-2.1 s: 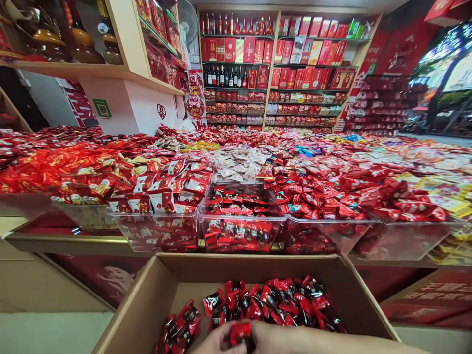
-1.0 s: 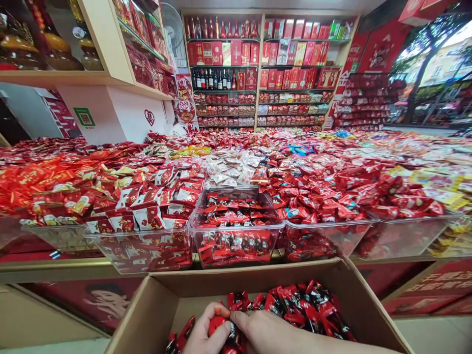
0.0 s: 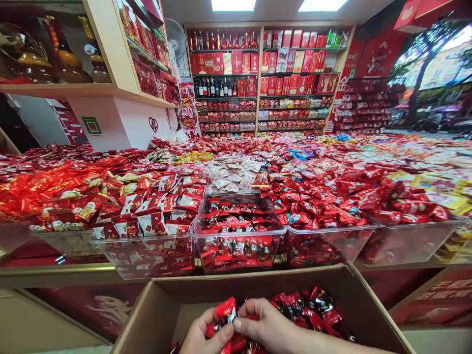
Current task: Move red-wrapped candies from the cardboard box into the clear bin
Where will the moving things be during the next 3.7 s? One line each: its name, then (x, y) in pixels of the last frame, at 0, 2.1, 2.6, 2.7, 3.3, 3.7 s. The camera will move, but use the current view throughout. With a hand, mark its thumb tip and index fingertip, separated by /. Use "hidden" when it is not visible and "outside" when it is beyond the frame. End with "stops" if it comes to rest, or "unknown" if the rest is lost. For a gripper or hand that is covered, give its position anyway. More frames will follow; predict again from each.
handful of red-wrapped candies: (226, 323) hidden (210, 313) (213, 311) (220, 320) (217, 316)
red and black wrapped candy: hidden (246, 311) (256, 206) (255, 207) (248, 219) hidden
right hand: (233, 319)/(240, 322) (243, 295)/(243, 298) (259, 203)/(251, 201) (254, 202)/(247, 205) (256, 228)/(255, 223) (251, 214)/(249, 218)

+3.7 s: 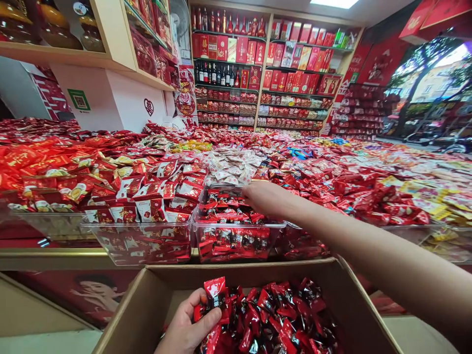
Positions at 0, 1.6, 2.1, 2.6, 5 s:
handful of red-wrapped candies: (212, 305) hidden hidden (223, 314) hidden
right hand: (251, 208)/(249, 212) (225, 208)/(225, 205) (224, 195)/(226, 197) (227, 334)/(224, 321) unknown

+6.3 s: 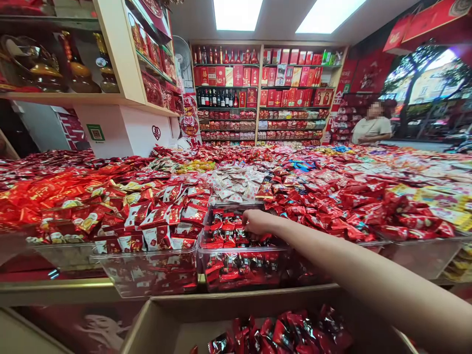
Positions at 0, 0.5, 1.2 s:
right hand: (247, 232)/(243, 226) (240, 248)/(239, 250) (240, 350)/(240, 348)

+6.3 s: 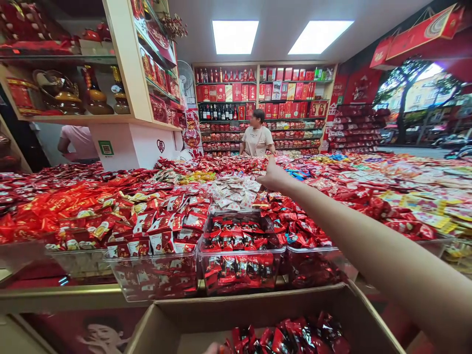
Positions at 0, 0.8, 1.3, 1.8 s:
right hand: (260, 181)/(272, 155) outside (242, 326)/(246, 333) (237, 331)/(240, 335)

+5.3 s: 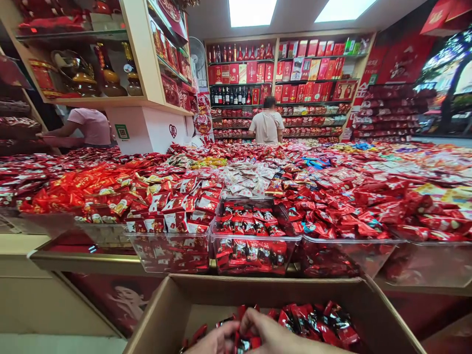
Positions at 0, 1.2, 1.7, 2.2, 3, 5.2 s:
red and black wrapped candy: (242, 340) (238, 311) (238, 256) (239, 219) hidden hidden
right hand: outside/(240, 336) (241, 328)/(243, 326) (245, 202)/(245, 203) (241, 214)/(243, 215) outside/(258, 322) outside

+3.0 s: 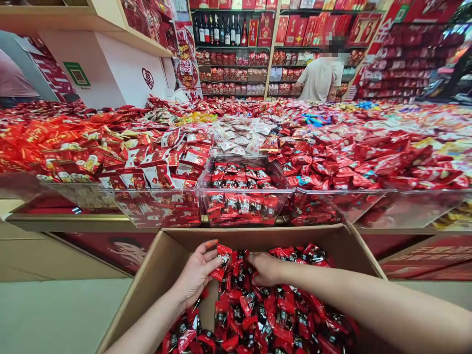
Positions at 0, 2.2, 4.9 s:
right hand: (253, 282)/(244, 262) (252, 303)/(248, 290) (230, 264)/(235, 260)

